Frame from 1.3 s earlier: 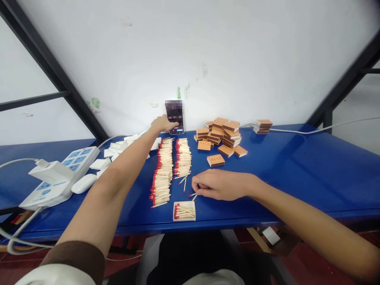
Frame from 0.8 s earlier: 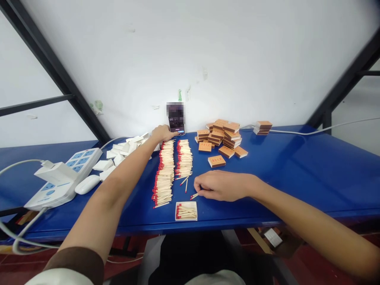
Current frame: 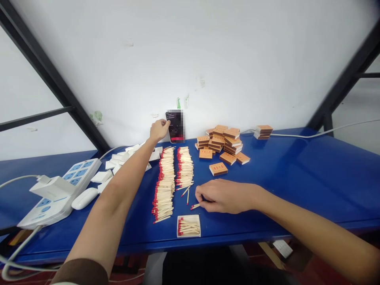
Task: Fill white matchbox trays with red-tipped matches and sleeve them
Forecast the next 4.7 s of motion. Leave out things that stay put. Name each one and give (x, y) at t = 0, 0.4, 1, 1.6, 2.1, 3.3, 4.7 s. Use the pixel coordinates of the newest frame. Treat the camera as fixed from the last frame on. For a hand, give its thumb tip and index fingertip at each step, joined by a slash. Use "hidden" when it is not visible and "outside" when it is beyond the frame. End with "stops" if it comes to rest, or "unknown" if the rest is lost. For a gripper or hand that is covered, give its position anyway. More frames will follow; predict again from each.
white tray with matches: (189, 226) (189, 226) (189, 226) (189, 226) (189, 226) (189, 234) (188, 229)
red-tipped match: (195, 206) (195, 204) (196, 205) (195, 204) (195, 199) (186, 200) (182, 192)
left hand: (170, 126)/(167, 124) (170, 122)/(167, 123) (180, 124)/(168, 129) (176, 124)/(168, 133) (144, 179)/(152, 174) (180, 248)/(180, 228) (180, 241)/(179, 222)
right hand: (205, 206)/(209, 208) (207, 206)/(209, 206) (206, 206)/(208, 206) (206, 206)/(209, 206) (203, 196)/(205, 199) (188, 199)/(191, 200) (188, 189)/(190, 192)

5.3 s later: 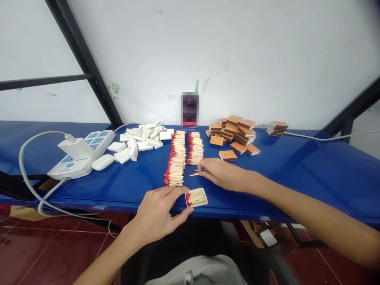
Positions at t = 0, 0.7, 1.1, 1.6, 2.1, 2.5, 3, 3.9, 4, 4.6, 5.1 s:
red-tipped match: hidden hidden hidden hidden (196, 165) (197, 182) hidden hidden hidden hidden hidden
right hand: (200, 173)/(203, 177) (200, 195)/(201, 198) (202, 174)/(202, 176) (200, 165)/(201, 168) (202, 165)/(204, 169) (203, 181)/(207, 186) (200, 172)/(202, 175) (201, 171)/(203, 175) (203, 174)/(205, 178) (200, 202)/(204, 206) (200, 165)/(198, 166)

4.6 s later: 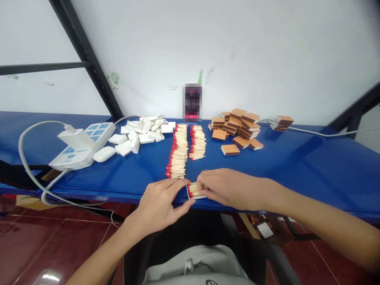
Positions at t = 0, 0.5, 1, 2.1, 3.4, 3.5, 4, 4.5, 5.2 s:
red-tipped match: hidden hidden hidden hidden (195, 164) (196, 166) (196, 184) (197, 185) hidden
right hand: (202, 194)/(206, 198) (201, 158)/(200, 159) (202, 159)/(202, 163) (203, 193)/(208, 198) (198, 162)/(200, 166) (200, 167)/(203, 171) (199, 183)/(204, 186) (203, 188)/(208, 190) (202, 187)/(206, 190)

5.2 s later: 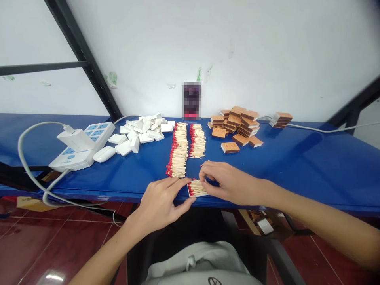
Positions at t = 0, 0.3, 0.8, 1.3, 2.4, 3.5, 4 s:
orange matchbox sleeve: (230, 147) (230, 147) (230, 147) (229, 166) (204, 189) hidden (290, 112)
left hand: (192, 196)/(191, 180) (192, 196)/(192, 180) (192, 196)/(192, 180) (192, 196)/(191, 181) (194, 206)/(194, 180) (148, 142)/(156, 138) (152, 144)/(154, 138)
right hand: (203, 185)/(207, 188) (204, 185)/(205, 186) (204, 186)/(202, 187) (230, 173)/(225, 167) (207, 199)/(203, 194) unknown

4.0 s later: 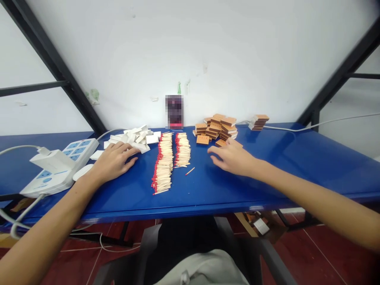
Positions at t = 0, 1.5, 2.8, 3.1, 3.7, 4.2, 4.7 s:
empty white matchbox tray: hidden (129, 152) (189, 203) (188, 205) (187, 210) (190, 226) (186, 202)
left hand: (137, 157)/(140, 151) (133, 152)/(137, 147) (179, 195)/(181, 186) (180, 212)/(187, 188) (181, 221)/(182, 200) (179, 231)/(181, 215) (181, 213)/(178, 198)
right hand: (213, 156)/(211, 153) (183, 166)/(185, 169) (186, 176)/(189, 176) (189, 176)/(191, 176) (191, 176)/(191, 178) (194, 176)/(195, 179) (192, 169)/(191, 170)

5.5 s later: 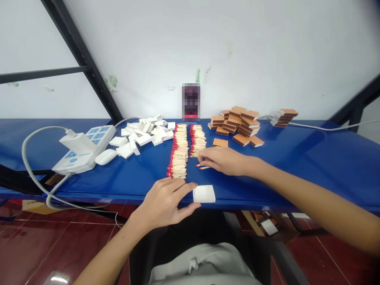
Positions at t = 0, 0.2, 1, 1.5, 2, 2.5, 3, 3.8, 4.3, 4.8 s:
right hand: (202, 163)/(204, 166) (205, 164)/(210, 169) (203, 160)/(205, 164) (200, 156)/(202, 161) (210, 164)/(212, 168) (207, 165)/(209, 169) (201, 158)/(203, 162) (199, 156)/(202, 160) (204, 164)/(205, 167) (204, 160)/(208, 164)

